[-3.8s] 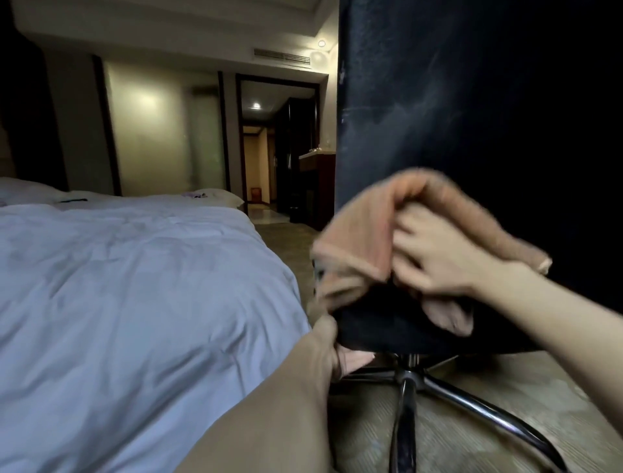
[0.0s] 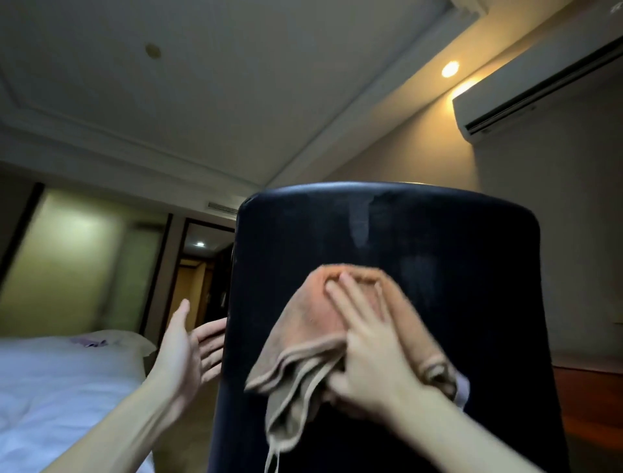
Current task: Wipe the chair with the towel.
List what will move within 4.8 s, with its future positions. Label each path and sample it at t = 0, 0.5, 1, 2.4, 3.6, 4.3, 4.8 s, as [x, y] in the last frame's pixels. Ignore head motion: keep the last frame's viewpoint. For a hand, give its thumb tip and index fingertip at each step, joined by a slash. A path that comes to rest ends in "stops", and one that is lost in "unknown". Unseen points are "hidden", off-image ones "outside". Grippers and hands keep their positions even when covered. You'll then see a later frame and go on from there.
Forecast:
peach towel: [336, 336] [324, 311] [370, 258] [415, 274] outside outside outside
black leather swivel chair: [389, 361] [377, 360] [380, 356] [367, 392] outside stops
left hand: [190, 303]/[233, 324] [206, 314]/[231, 316] [224, 308]/[240, 340] [212, 312]/[221, 345] [414, 436]/[403, 463] [450, 377]/[440, 399] [375, 328]/[393, 346]
right hand: [328, 381]/[325, 318] [301, 341]/[301, 290] [356, 243]/[344, 205] [396, 273]/[389, 228] [447, 436]/[415, 458] [452, 377]/[387, 397] [483, 390]/[466, 401]

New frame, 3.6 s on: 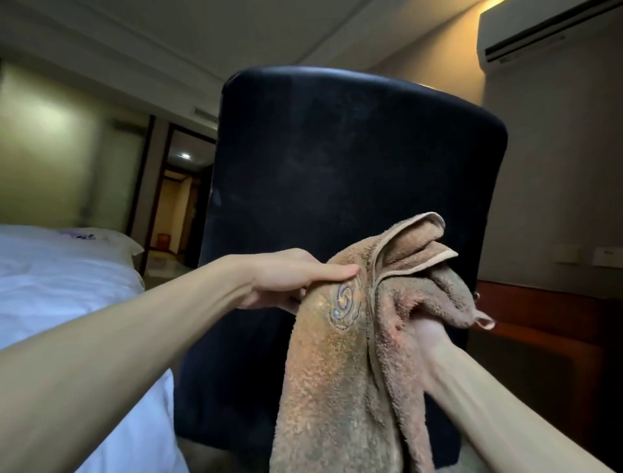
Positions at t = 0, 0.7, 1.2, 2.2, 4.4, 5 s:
peach towel: [360, 341] [314, 334] [351, 329] [353, 275] [460, 262] [470, 328]
black leather swivel chair: [336, 263] [336, 263] [336, 263] [324, 259] [322, 274] [325, 285]
left hand: [361, 272]/[349, 298] [397, 236]/[386, 256] [346, 201]/[358, 215] [199, 205]/[214, 242] [231, 273]/[192, 274] [254, 274]/[190, 269]
right hand: [387, 288]/[360, 297] [398, 227]/[346, 252] [421, 252]/[407, 262] [381, 299]/[348, 267] [450, 312]/[452, 268] [455, 345]/[463, 308]

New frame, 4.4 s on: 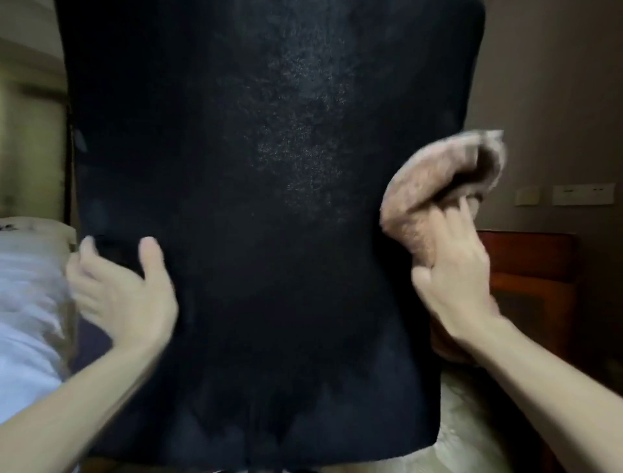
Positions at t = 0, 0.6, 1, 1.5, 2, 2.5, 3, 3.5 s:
peach towel: [438, 200] [452, 281] [373, 359] [405, 360] [230, 421] [264, 383] [219, 388] [248, 465]
black leather swivel chair: [263, 234] [265, 247] [253, 248] [254, 277] [266, 269] [223, 286] [206, 273] [235, 287]
left hand: [136, 246]/[78, 254] [168, 243]/[71, 246] [187, 244]/[82, 249] [154, 247]/[96, 261] [191, 286]/[86, 267] [192, 288]/[88, 266] [180, 272]/[103, 262] [143, 254]/[117, 263]
right hand: [428, 265]/[428, 209] [435, 304]/[442, 258] [328, 397]/[336, 371] [380, 369]/[393, 362] outside/[172, 452] [205, 462]/[216, 445] [196, 416]/[193, 403] [228, 472]/[229, 465]

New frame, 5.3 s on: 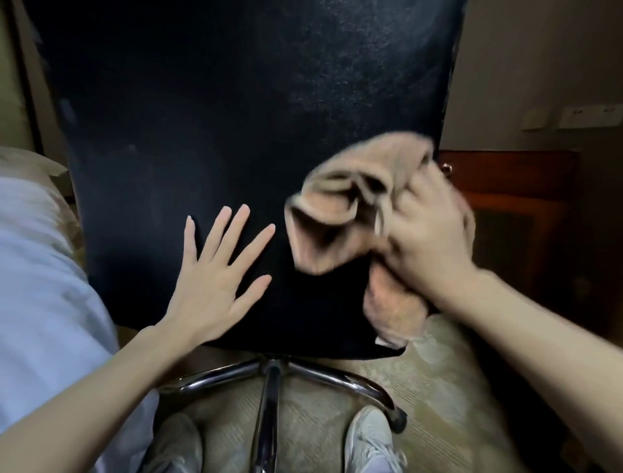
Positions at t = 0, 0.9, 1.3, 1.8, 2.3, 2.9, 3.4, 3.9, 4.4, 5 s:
peach towel: [370, 219] [369, 232] [386, 198] [395, 293] [398, 352] [399, 269] [379, 276] [429, 214] [456, 121] [526, 111]
black leather swivel chair: [258, 176] [283, 170] [296, 216] [323, 247] [330, 271] [314, 265] [320, 250] [343, 221] [358, 217] [350, 228]
left hand: [265, 273]/[268, 224] [178, 218]/[166, 218] [284, 245]/[255, 225] [312, 212]/[326, 234] [374, 205]/[395, 220] [269, 280]/[262, 261] [277, 279]/[267, 269] [345, 227]/[336, 229] [449, 223]/[363, 178] [441, 232]/[371, 188]
right hand: [377, 206]/[378, 204] [365, 241]/[371, 214] [366, 197]/[384, 171] [405, 262]/[397, 222] [400, 317]/[396, 316] [399, 297]/[391, 273] [392, 304]/[366, 260] [449, 191]/[431, 159] [464, 156]/[462, 121] [554, 83]/[550, 49]

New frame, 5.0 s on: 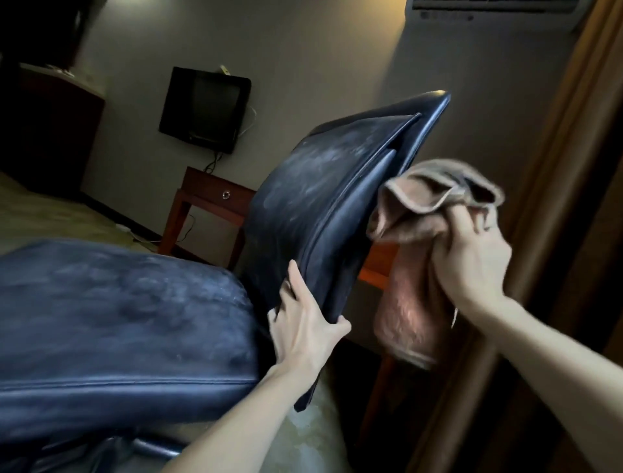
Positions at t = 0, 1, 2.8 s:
peach towel: [423, 239] [390, 239] [357, 217]
black leather swivel chair: [258, 297] [242, 302] [249, 299]
left hand: [343, 318]/[288, 260] [334, 326]/[276, 261] [333, 332]/[274, 258]
right hand: [444, 227]/[445, 201] [409, 213]/[387, 207] [361, 203]/[359, 175]

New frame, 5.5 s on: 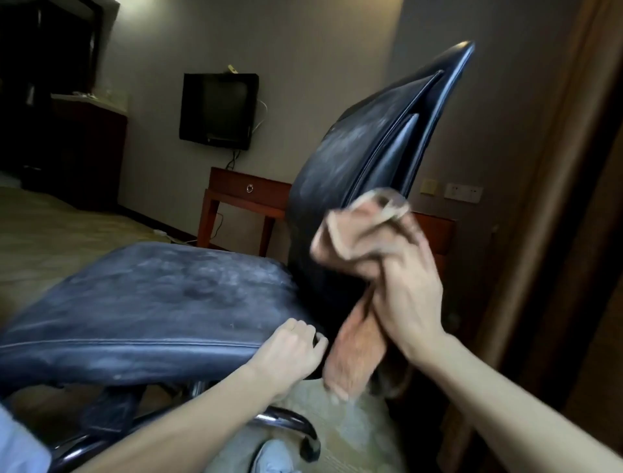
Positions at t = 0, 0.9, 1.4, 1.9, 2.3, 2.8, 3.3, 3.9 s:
peach towel: [362, 273] [461, 213] [447, 146] [428, 195] [421, 141] [413, 203] [386, 281] [368, 301]
black leather swivel chair: [292, 283] [314, 283] [302, 263] [309, 270] [290, 266] [296, 266] [294, 276] [290, 285]
left hand: [289, 356]/[307, 335] [409, 283]/[368, 219] [413, 332]/[385, 242] [416, 331]/[382, 244] [396, 245]/[347, 205] [379, 248]/[300, 201] [377, 322]/[326, 278] [345, 355]/[298, 311]
right hand: [386, 267]/[374, 244] [512, 179]/[509, 162] [457, 90]/[453, 72] [393, 155]/[397, 155] [398, 88]/[404, 84] [381, 170]/[393, 163] [349, 245]/[356, 243] [345, 322]/[343, 313]

